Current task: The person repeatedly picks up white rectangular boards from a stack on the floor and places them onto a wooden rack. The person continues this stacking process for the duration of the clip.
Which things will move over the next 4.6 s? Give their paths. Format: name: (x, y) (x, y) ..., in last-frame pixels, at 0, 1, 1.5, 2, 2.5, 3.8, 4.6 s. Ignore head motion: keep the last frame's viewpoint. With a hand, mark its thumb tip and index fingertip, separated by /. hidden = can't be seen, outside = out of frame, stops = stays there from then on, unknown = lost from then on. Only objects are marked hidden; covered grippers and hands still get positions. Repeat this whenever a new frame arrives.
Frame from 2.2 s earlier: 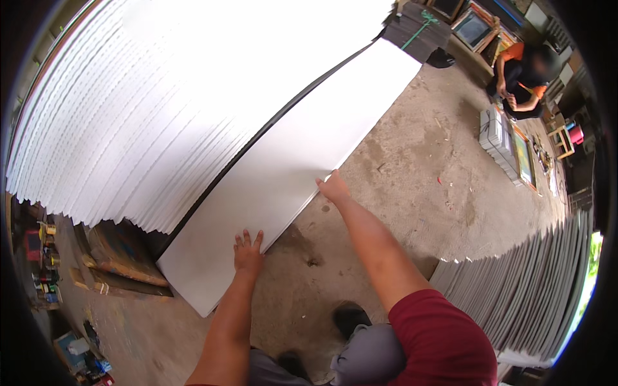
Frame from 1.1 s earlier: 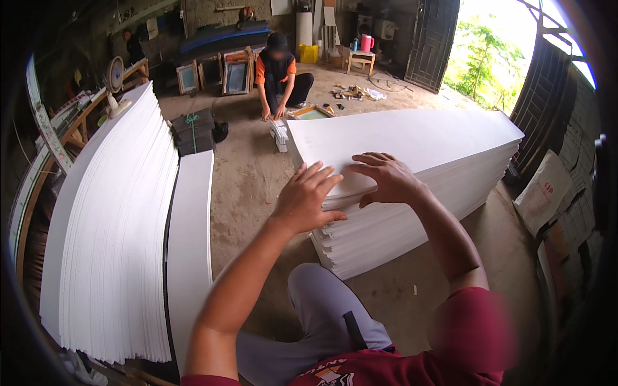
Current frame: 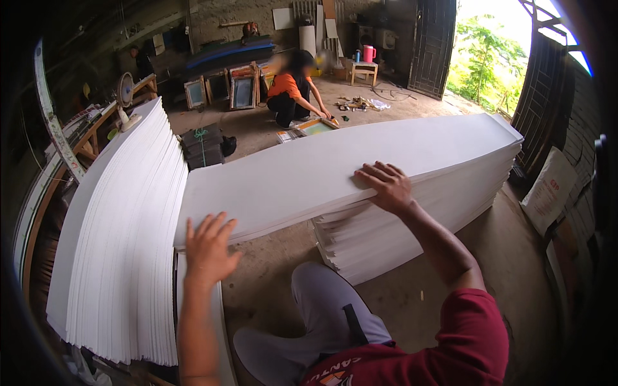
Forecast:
bunch of long white boards: (352, 166) (293, 198) (243, 202) (228, 253) (241, 291) (209, 294) (206, 307)
left hand: (236, 249)/(233, 222) (250, 309)/(236, 289) (223, 332)/(209, 326) (233, 362)/(223, 361) (253, 375)/(242, 374) (253, 365)/(239, 357) outside
right hand: (369, 191)/(357, 172) (391, 149)/(372, 136) (283, 161)/(269, 153) (249, 220)/(239, 218) (259, 256)/(249, 256) (232, 282)/(241, 269) (224, 264)/(231, 250)

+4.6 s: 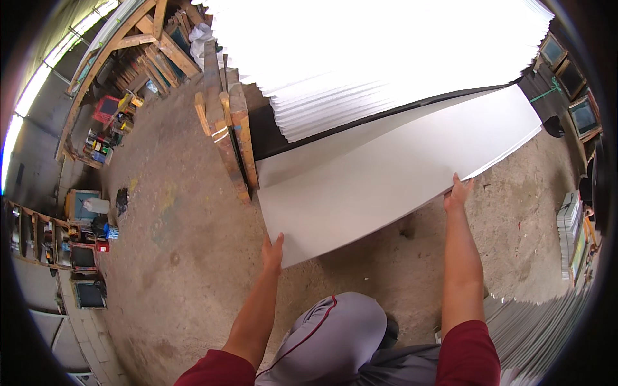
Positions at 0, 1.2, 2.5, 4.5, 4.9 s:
bunch of long white boards: (401, 169) (426, 148) (430, 139) hidden hidden
left hand: (282, 234)/(273, 232) (269, 200)/(260, 194) (270, 198)/(258, 190) (366, 201)/(366, 184) (544, 294)/(562, 275)
right hand: (454, 172)/(470, 176) (401, 178)/(424, 176) (426, 161)/(439, 165) (437, 195)/(457, 173) unknown

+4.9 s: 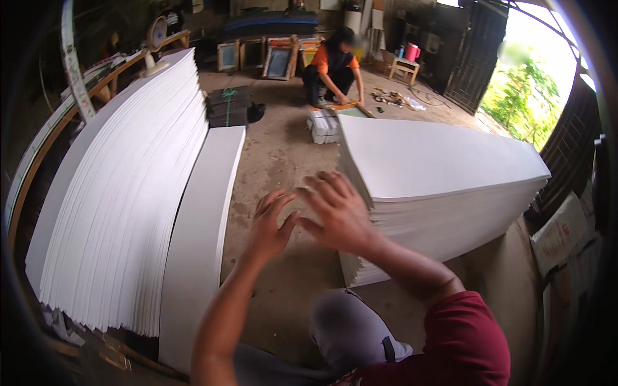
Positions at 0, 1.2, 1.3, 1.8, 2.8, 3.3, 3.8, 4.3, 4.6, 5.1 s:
bunch of long white boards: (444, 156) (460, 155) (456, 145) (421, 161) (368, 187) (356, 182) (296, 161) (218, 194) (191, 207) (186, 241)
left hand: (297, 212)/(291, 191) (370, 195)/(371, 173) (370, 182)/(367, 161) (336, 191)/(347, 170) (246, 259)/(256, 228) (227, 299)/(229, 269) (224, 332)/(217, 306) (227, 358)/(210, 340) (223, 364)/(204, 350) (227, 362)/(208, 352)
right hand: (302, 216)/(301, 184) (396, 197)/(396, 171) (414, 184)/(413, 161) (362, 193)/(360, 170) (436, 204)/(428, 179) (455, 174)/(442, 151) (388, 119)/(374, 103) (283, 121)/(265, 116) (242, 148)/(227, 143) (223, 205)/(219, 188)

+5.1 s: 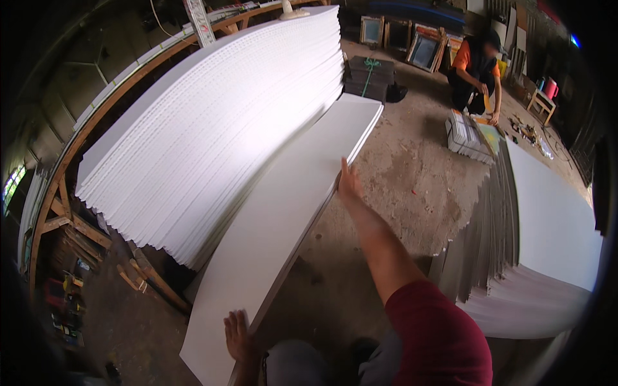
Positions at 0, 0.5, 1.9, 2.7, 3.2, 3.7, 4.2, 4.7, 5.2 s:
bunch of long white boards: (285, 198) (300, 215) (266, 229) (271, 220) (303, 189) stops
bunch of long white boards: (552, 217) (552, 217) (552, 217) (552, 217) (552, 217) (552, 217) (587, 244) (585, 247) (555, 229)
left hand: (251, 330)/(239, 311) (279, 289)/(275, 270) (222, 310)/(209, 312) (251, 315)/(222, 298) (281, 266)/(271, 241) (462, 235)/(479, 211) (504, 253)/(534, 221) (505, 208)/(525, 203) (433, 251)/(466, 207)
right hand: (341, 175)/(345, 155) (303, 247)/(319, 239) (285, 252)/(303, 238) (284, 250)/(305, 236) (285, 243)/(293, 216) (479, 270)/(498, 247) (506, 262)/(529, 227) (545, 265)/(563, 246) (513, 258)/(524, 224)

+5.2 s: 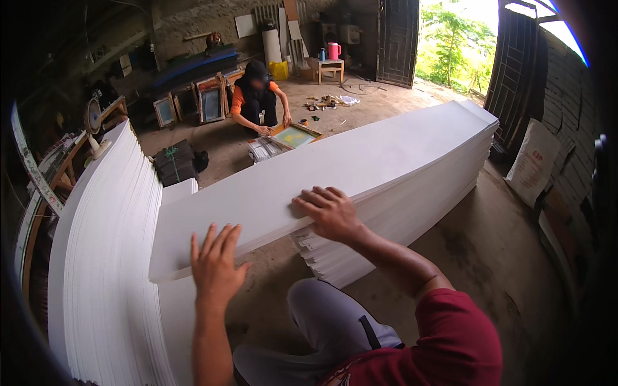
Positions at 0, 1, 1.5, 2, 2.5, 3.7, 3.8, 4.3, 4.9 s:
bunch of long white boards: (333, 174) (284, 175) (228, 224) (171, 270) (166, 296) (197, 318) (196, 319) (190, 323) (191, 322)
left hand: (246, 263)/(237, 231) (230, 312)/(216, 300) (230, 362)/(211, 346) outside/(213, 382) outside outside/(226, 382) outside/(221, 381) outside/(216, 383) (237, 384)/(219, 384)
right hand: (313, 219)/(295, 199) (360, 124)/(342, 117) (282, 148)/(260, 146) (194, 203)/(179, 207) (187, 248)/(176, 241) (213, 308)/(218, 297) (214, 315)/(220, 303) (210, 322)/(215, 308) (211, 319)/(211, 305)

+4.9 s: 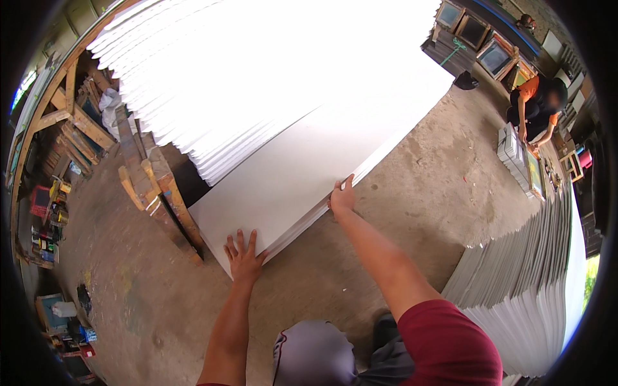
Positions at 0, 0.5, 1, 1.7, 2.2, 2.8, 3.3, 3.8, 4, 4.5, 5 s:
bunch of long white boards: (314, 159) (318, 153) (383, 118) stops
bunch of long white boards: (576, 261) (576, 261) (576, 261) (576, 261) hidden hidden hidden (583, 267) (587, 249) (560, 190) (501, 147)
left hand: (269, 252)/(254, 231) (269, 250)/(249, 229) (383, 196)/(383, 163) (550, 243)/(560, 232) (542, 241)/(554, 232) (546, 175)/(552, 164) (577, 214)/(596, 188) (523, 194)/(532, 164) (477, 211)/(501, 182) (393, 256)/(435, 216) (307, 288)/(322, 253)
right hand: (337, 182)/(352, 173) (331, 192)/(349, 173) (379, 167)/(388, 147) (537, 259)/(558, 240) (546, 248)/(552, 247) (556, 312)/(570, 302) (583, 242)/(591, 233) unknown

